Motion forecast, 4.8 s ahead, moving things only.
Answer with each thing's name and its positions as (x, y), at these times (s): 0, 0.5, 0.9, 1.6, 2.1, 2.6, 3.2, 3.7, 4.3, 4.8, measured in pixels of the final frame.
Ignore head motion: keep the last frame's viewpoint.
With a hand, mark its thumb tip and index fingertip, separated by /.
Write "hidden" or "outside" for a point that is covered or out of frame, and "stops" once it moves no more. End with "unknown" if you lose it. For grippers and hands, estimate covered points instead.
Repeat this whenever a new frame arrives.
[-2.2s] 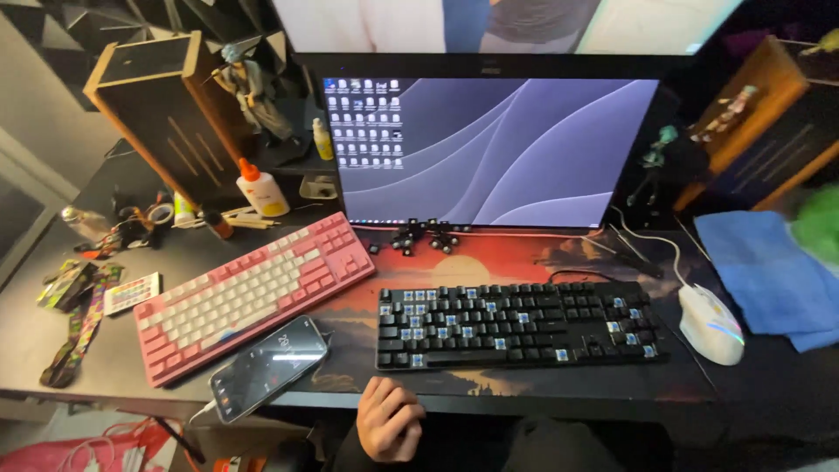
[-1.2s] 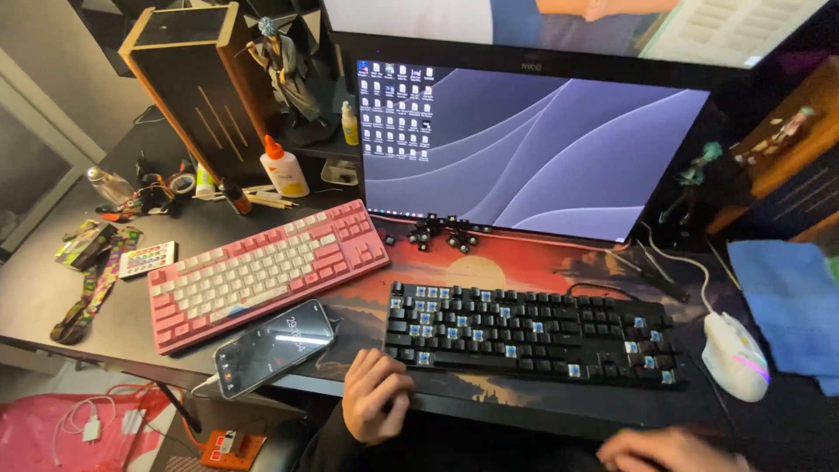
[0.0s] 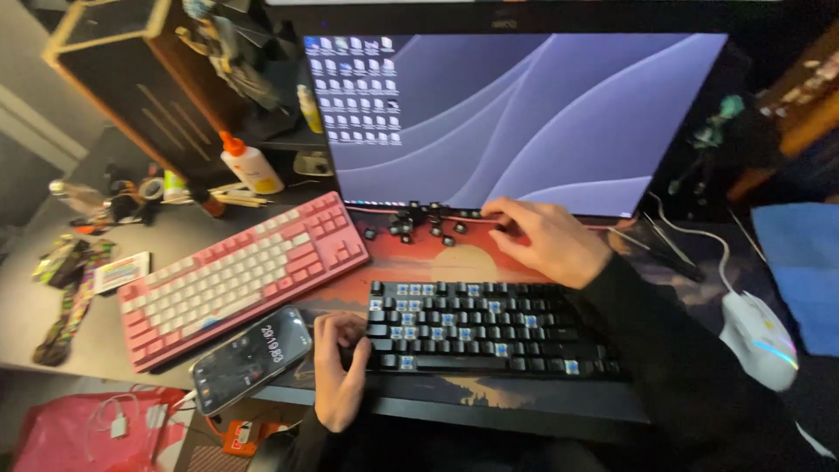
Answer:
black keycap: (497, 219) (535, 312) (536, 315) (500, 293) (373, 309) (375, 296) (376, 304) stops
black keycap: hidden hidden hidden hidden hidden hidden hidden (405, 227) (439, 265) (440, 277)
left hand: (364, 339)/(366, 330) (372, 340)/(373, 331) (373, 342)/(374, 334) (373, 342)/(373, 327) (369, 342)/(361, 308) (371, 341)/(368, 305) (374, 347)/(367, 306) (376, 346)/(365, 302) (377, 346)/(370, 306) (376, 347)/(372, 311)
right hand: (492, 237)/(490, 222) (543, 326)/(531, 308) (542, 328)/(534, 309) (504, 301)/(498, 287) (380, 311)/(371, 300) (374, 316)/(374, 304) (425, 235)/(413, 223) (413, 231)/(404, 224) (440, 279)/(446, 261) (441, 287)/(444, 275)

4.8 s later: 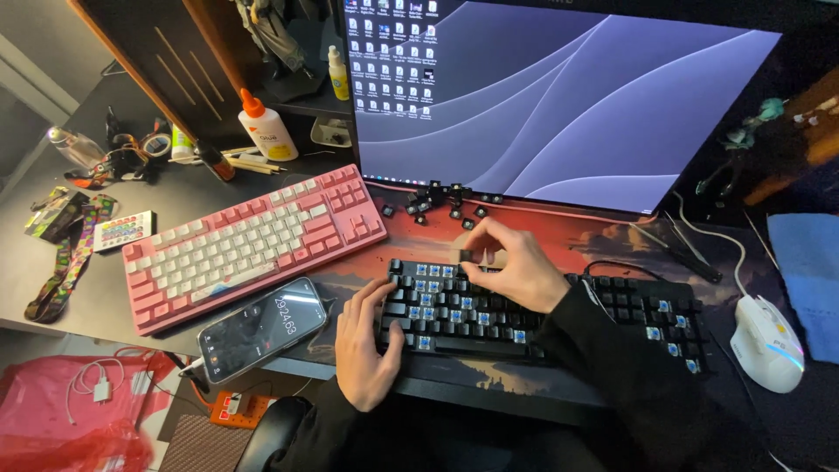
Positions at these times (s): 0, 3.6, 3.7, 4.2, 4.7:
black keycap: (465, 257) (542, 283) (550, 280) (599, 295) (682, 318)
left hand: (395, 323)/(394, 286) outside (474, 432)/(485, 455) (404, 314)/(420, 314) (400, 307)/(412, 308)
right hand: (466, 267)/(470, 255) (553, 299)/(558, 276) (556, 292)/(558, 270) (606, 301)/(609, 286) (687, 327)/(690, 308)

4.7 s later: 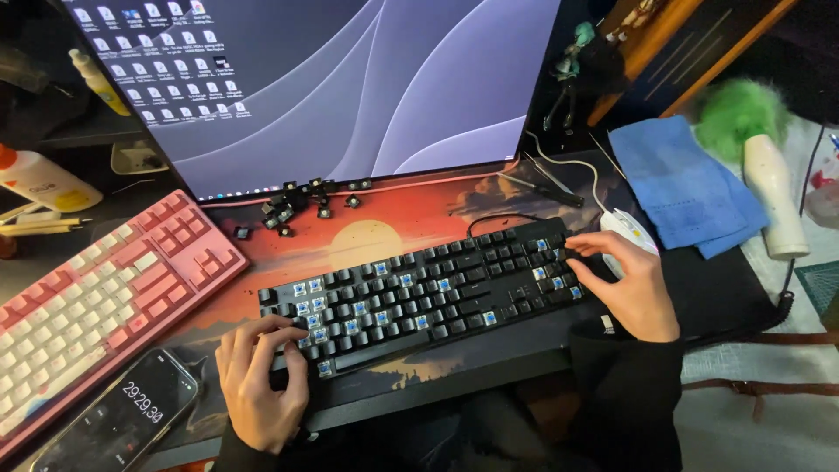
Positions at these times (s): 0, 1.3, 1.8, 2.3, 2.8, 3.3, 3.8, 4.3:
black keycap: (566, 252) (562, 269) stops
right hand: (570, 262)/(568, 244) (571, 289)/(561, 283) (615, 258)/(622, 217) (623, 256)/(626, 227) (626, 260)/(627, 232) (624, 263)/(626, 236) (625, 262)/(630, 225) (582, 255)/(581, 217)

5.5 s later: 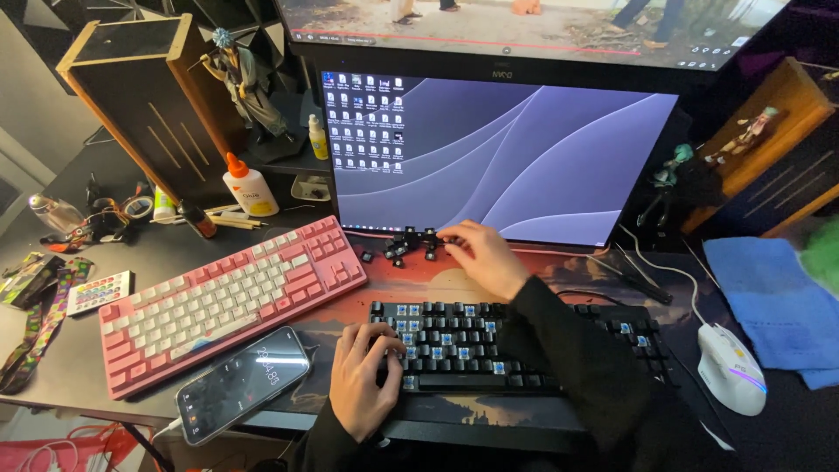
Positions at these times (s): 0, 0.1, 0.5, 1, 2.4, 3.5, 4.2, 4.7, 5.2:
black keycap: (444, 241) (450, 242) (519, 262) (561, 300) (468, 349) (475, 358) stops
black keycap: hidden hidden hidden hidden hidden hidden (426, 255) (474, 300) (522, 306)
right hand: (447, 246)/(437, 238) (460, 248)/(448, 234) (532, 264)/(509, 256) (555, 315)/(547, 286) (475, 364)/(466, 345) (467, 301)/(466, 290) (427, 259)/(422, 261) (481, 309)/(477, 290) (527, 319)/(524, 295)

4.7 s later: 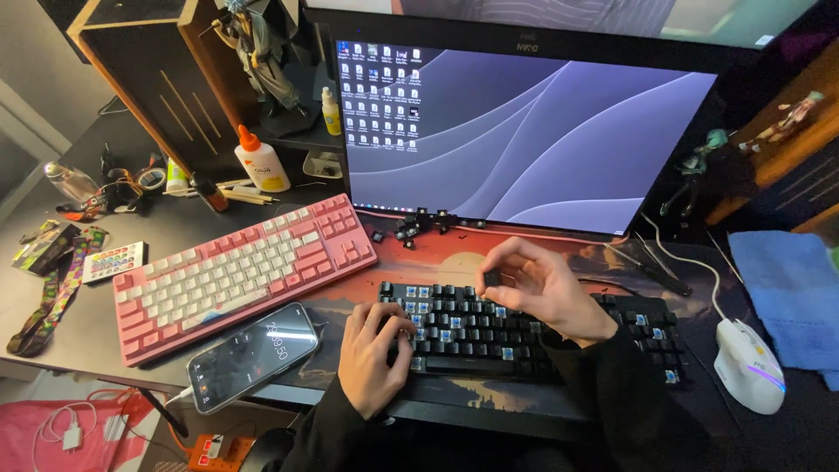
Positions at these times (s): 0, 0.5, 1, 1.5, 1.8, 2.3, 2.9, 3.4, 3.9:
black keycap: (482, 283) (533, 292) (626, 343) (562, 351) (512, 347) (514, 348) (523, 367) (523, 367) hidden
right hand: (489, 293)/(487, 273) (537, 305)/(535, 281) (628, 355)/(619, 335) (562, 356)/(561, 350) (515, 362)/(509, 348) (511, 365)/(511, 362) (509, 273)/(510, 275) (482, 251)/(469, 227) (447, 229)/(455, 214)

